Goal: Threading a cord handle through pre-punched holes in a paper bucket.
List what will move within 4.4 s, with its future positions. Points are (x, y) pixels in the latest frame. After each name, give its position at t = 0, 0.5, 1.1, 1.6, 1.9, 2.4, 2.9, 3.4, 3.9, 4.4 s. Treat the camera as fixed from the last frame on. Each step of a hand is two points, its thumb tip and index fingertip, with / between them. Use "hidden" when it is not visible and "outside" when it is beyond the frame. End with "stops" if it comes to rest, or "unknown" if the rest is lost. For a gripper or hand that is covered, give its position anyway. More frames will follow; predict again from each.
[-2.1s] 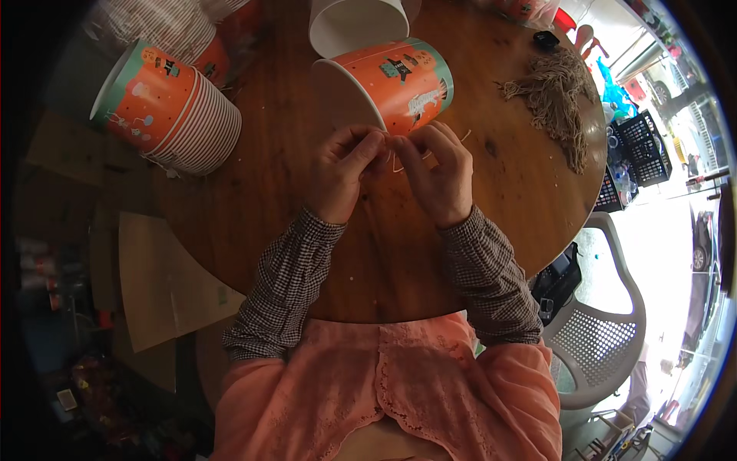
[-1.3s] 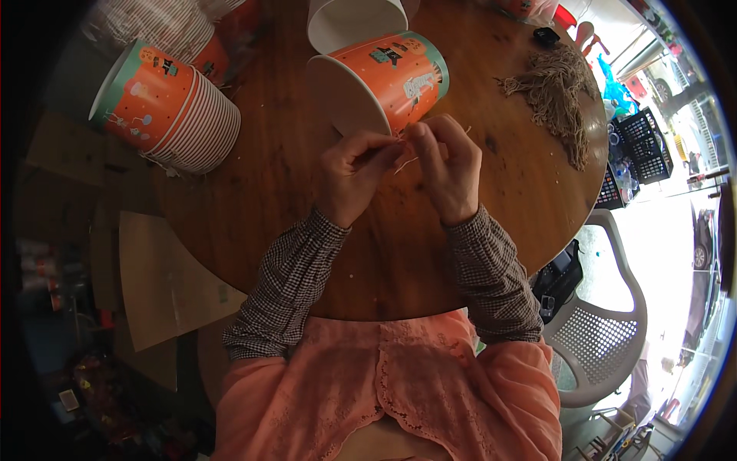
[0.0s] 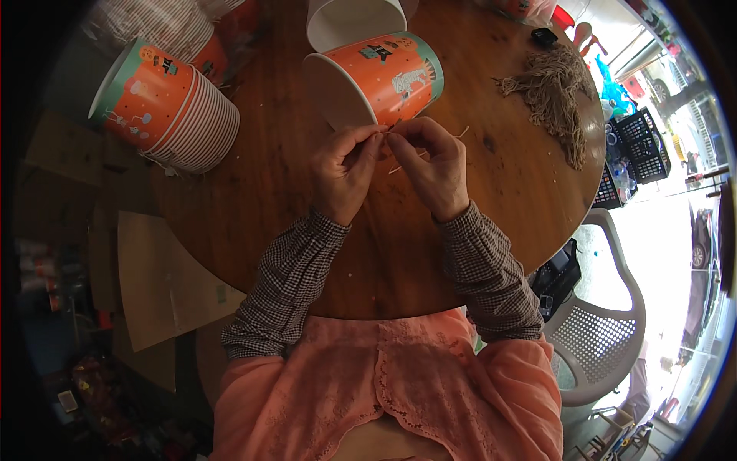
left hand: (380, 136)/(384, 126) (377, 133)/(387, 127) (381, 138)/(384, 130) (380, 140)/(381, 136) (377, 145)/(381, 140) (385, 148)/(387, 145) (380, 142)/(379, 138) stops
right hand: (393, 137)/(396, 134) (389, 151)/(393, 139) (396, 146)/(401, 138) (399, 143)/(402, 135) (398, 145)/(401, 136) (397, 141)/(396, 137) (393, 145)/(393, 141) (396, 148)/(394, 135) (402, 138)/(404, 135) (417, 127)/(413, 129)

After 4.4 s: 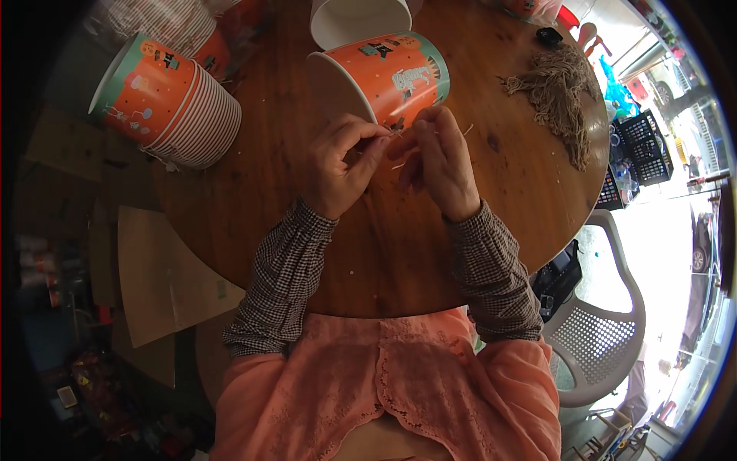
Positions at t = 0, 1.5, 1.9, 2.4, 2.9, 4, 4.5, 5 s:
orange printed paper bucket: (379, 81) (381, 81) (404, 108) (383, 213) (367, 215) (362, 159) stops
tan twine cord: (396, 135) (384, 147) (427, 153) (402, 103) hidden (429, 192) (435, 215) (437, 180)
left hand: (387, 139)/(385, 134) (378, 134)/(386, 124) (369, 120)/(375, 112) (367, 114)/(365, 102) (362, 123)/(361, 113) (374, 247)/(427, 259) (420, 270)/(430, 267) (414, 276)/(416, 268)
right hand: (421, 123)/(416, 126) (387, 171)/(392, 154) (465, 171)/(481, 160) (466, 56)/(463, 44) (364, 100)/(353, 90) (491, 195)/(479, 188) (483, 232)/(470, 226) (455, 270)/(451, 238)

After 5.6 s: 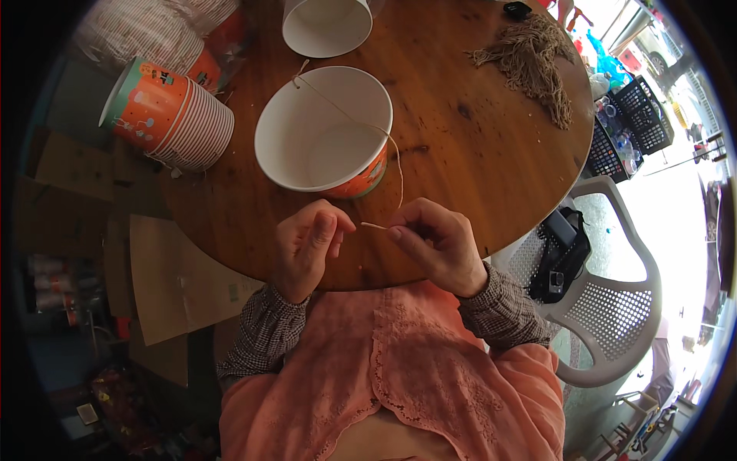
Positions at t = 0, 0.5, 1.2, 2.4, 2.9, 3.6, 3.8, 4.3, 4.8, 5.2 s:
orange printed paper bucket: (325, 133) (325, 133) (325, 133) (331, 128) (326, 128) (327, 125) (322, 126) (320, 123) (324, 123) (309, 108)
tan twine cord: (395, 148) (390, 152) (396, 149) (361, 164) (380, 169) (382, 113) (376, 116) (374, 115) (383, 110) (340, 122)
left hand: (336, 212)/(350, 231) (371, 221)/(360, 229) (346, 210)/(343, 189) (343, 178)/(341, 172) (346, 176)/(347, 167) (347, 171)/(352, 153) (349, 171)/(351, 152) (349, 168)/(351, 149) (344, 171)/(342, 164) (332, 155)/(326, 149)
right hand: (394, 234)/(397, 229) (390, 239)/(391, 232) (385, 237)/(379, 224) (348, 248)/(344, 240) (426, 189)/(428, 183) (372, 178)/(370, 173) (372, 177)/(370, 173) (365, 175)/(369, 172) (382, 171)/(384, 160) (337, 111)/(340, 103)

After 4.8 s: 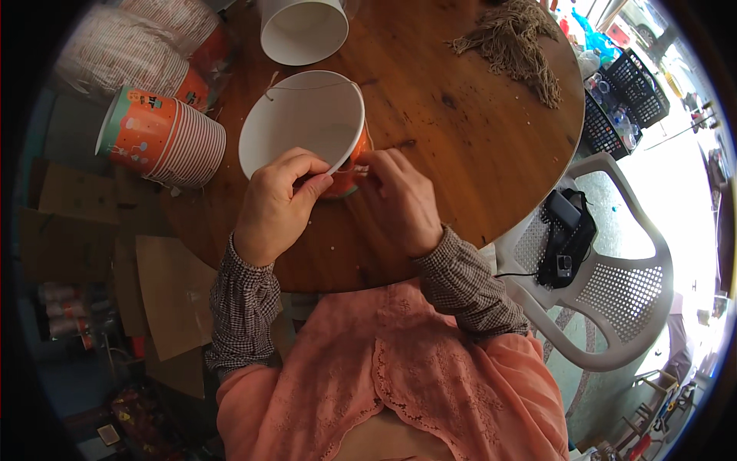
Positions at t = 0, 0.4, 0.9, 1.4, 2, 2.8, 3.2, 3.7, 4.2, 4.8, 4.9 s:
orange printed paper bucket: (305, 129) (287, 117) (301, 69) (291, 75) (287, 89) (297, 84) (299, 84) (293, 87) (296, 88) (281, 92) (279, 91)
tan twine cord: (362, 109) (319, 126) (306, 58) (307, 73) (316, 67) (314, 72) (320, 85) (305, 79) (308, 79) (285, 95) (289, 91)
left hand: (328, 174)/(326, 167) (316, 159)/(310, 154) (300, 91)/(296, 87) (317, 115)/(311, 96) (300, 106)/(296, 100) (334, 143)/(328, 131) (328, 132)/(326, 132) (303, 120)/(308, 124) (309, 123)/(313, 125) (271, 115)/(286, 121) (277, 114)/(291, 118)
right hand: (368, 169)/(368, 159) (314, 116)/(316, 107) (313, 96)/(310, 90) (323, 107)/(318, 94) (315, 111)/(309, 63) (323, 110)/(311, 74) (328, 99)/(316, 74) (331, 114)/(325, 95) (330, 114)/(329, 111) (328, 103)/(324, 93) (318, 124)/(312, 113)

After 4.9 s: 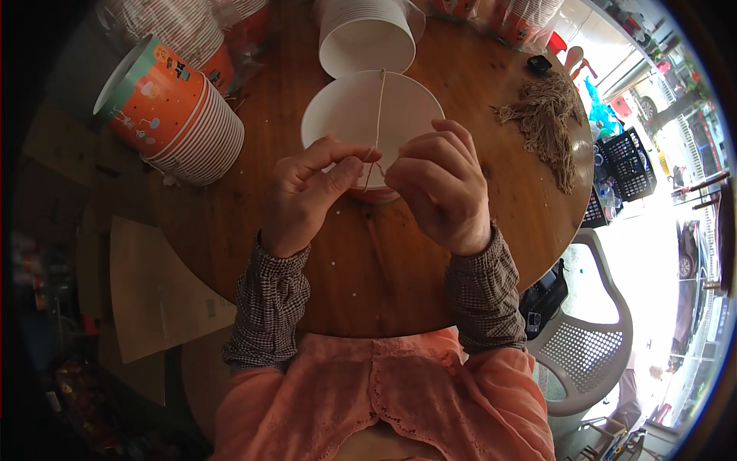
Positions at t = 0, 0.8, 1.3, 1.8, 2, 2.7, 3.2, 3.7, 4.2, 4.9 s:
orange printed paper bucket: (373, 131) (383, 130) (382, 133) (383, 135) (383, 134) (380, 134) (384, 133) (384, 138) (391, 137) (383, 147)
tan twine cord: (378, 133) (391, 124) (400, 126) (402, 127) (402, 128) (396, 128) (399, 127) (389, 136) (401, 139) (398, 151)
left hand: (358, 156)/(370, 163) (370, 168)/(377, 172) (369, 158)/(369, 156) (372, 160)/(371, 155) (373, 164)/(370, 162) (368, 165)/(374, 164) (385, 182)/(385, 168) (366, 184)/(364, 178) (373, 201)/(372, 201) (346, 164)/(345, 161)
right hand: (398, 181)/(400, 170) (396, 172)/(386, 157) (393, 175)/(399, 168) (397, 174)/(402, 167) (399, 172)/(403, 165) (389, 176)/(390, 164) (393, 169)/(400, 161) (415, 154)/(420, 151) (427, 145)/(433, 141) (421, 150)/(425, 144)

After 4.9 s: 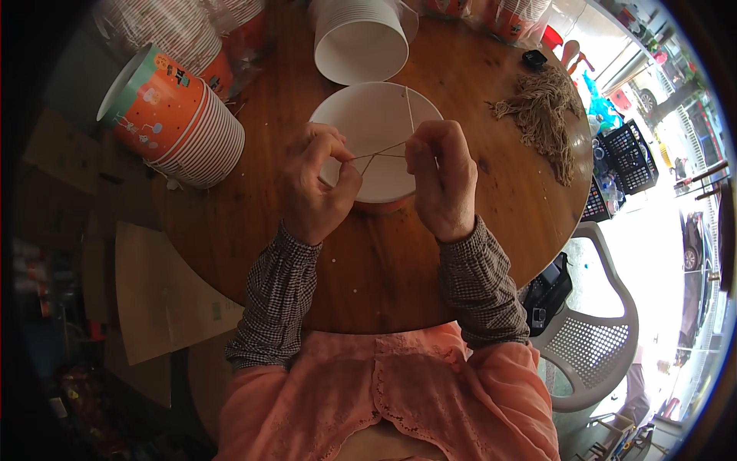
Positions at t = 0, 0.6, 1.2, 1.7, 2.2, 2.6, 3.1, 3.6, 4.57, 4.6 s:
orange printed paper bucket: (377, 144) (369, 140) (437, 159) (393, 134) (355, 104) (272, 25) (143, 88) (153, 99) stops
tan twine cord: (391, 148) (401, 148) (450, 176) (398, 142) hidden hidden hidden hidden hidden hidden
left hand: (342, 163)/(341, 159) (384, 171)/(377, 173) (401, 199)/(399, 199) (364, 160)/(354, 146) (360, 134)/(355, 117) (199, 61)/(190, 58) (117, 134)/(125, 133) (162, 158)/(169, 172) (319, 70)/(308, 70) (319, 69)/(308, 70)
right hand: (413, 145)/(417, 139) (418, 143)/(426, 129) (542, 109)/(536, 113) (464, 104)/(444, 117) (366, 174)/(362, 161) (359, 182)/(360, 178) (356, 183)/(355, 176) (368, 175)/(367, 168) (394, 73)/(405, 72) (394, 72)/(404, 72)

